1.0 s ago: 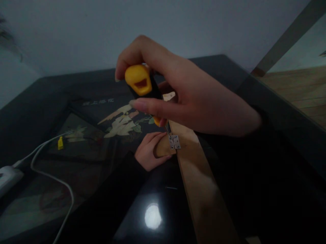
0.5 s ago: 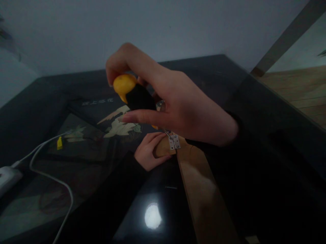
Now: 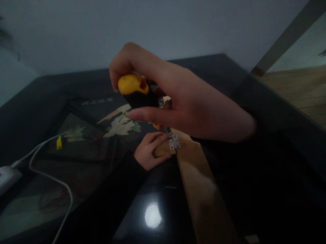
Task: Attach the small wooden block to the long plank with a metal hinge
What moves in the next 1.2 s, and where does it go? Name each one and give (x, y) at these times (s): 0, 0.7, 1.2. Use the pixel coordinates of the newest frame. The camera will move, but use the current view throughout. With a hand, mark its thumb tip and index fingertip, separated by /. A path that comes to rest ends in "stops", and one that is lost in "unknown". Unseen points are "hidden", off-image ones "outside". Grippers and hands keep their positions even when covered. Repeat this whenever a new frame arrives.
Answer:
yellow and black screwdriver: (146, 104) (144, 104) (139, 106)
right hand: (133, 115)/(114, 88) (121, 113)/(117, 81) (111, 112)/(105, 91)

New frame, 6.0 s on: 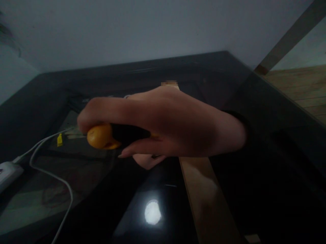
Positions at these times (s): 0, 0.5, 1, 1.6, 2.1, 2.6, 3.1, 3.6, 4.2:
yellow and black screwdriver: hidden hidden (252, 108) (226, 133) (220, 136) (221, 135) stops
small metal screw: (171, 185) (171, 185) (171, 185) (171, 185) (172, 181) (162, 167) (156, 158) (154, 151) (152, 154)
left hand: (165, 152)/(166, 141) (168, 154)/(171, 137) (166, 155)/(169, 141) (172, 198)/(168, 183) (168, 181)/(166, 180) (162, 164)/(163, 162) (158, 158)/(157, 149) (157, 154)/(153, 151) (157, 157)/(152, 155)

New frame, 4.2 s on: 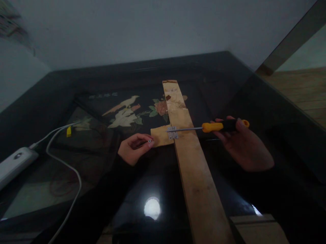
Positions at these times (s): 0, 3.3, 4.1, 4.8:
yellow and black screwdriver: (214, 127) hidden (144, 77) hidden
small metal screw: (151, 142) (169, 137) (169, 132) (156, 110)
left hand: (155, 144)/(150, 142) (169, 137)/(168, 136) (170, 136)/(168, 135) (172, 142)/(166, 123)

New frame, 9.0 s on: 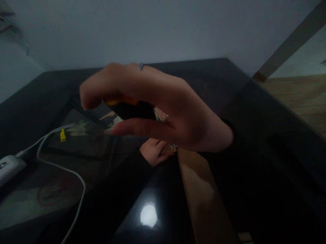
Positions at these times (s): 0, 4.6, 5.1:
yellow and black screwdriver: (137, 113) hidden (123, 131)

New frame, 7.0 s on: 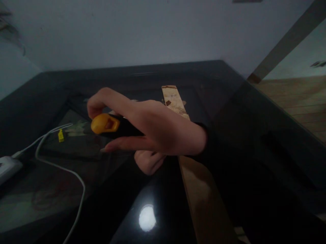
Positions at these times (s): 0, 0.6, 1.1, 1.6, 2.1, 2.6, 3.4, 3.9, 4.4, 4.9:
yellow and black screwdriver: (126, 128) (127, 126) (148, 99) (242, 113) (263, 137) (258, 136) (257, 139) (258, 138) (257, 136) (273, 140)
left hand: (161, 157)/(167, 151) (161, 155)/(167, 150) (161, 154)/(173, 147) (164, 156)/(177, 150) (171, 164)/(179, 161) (175, 170)/(175, 170) (175, 169)/(178, 168) (173, 168)/(177, 167) (176, 170)/(181, 170) (184, 187)/(181, 167)
right hand: (106, 147)/(93, 117) (100, 149)/(90, 118) (116, 100)/(128, 79) (269, 97)/(267, 97) (262, 147)/(256, 134) (254, 148)/(247, 135) (252, 148)/(254, 131) (255, 148)/(256, 132) (256, 145)/(258, 130) (226, 176)/(217, 151)

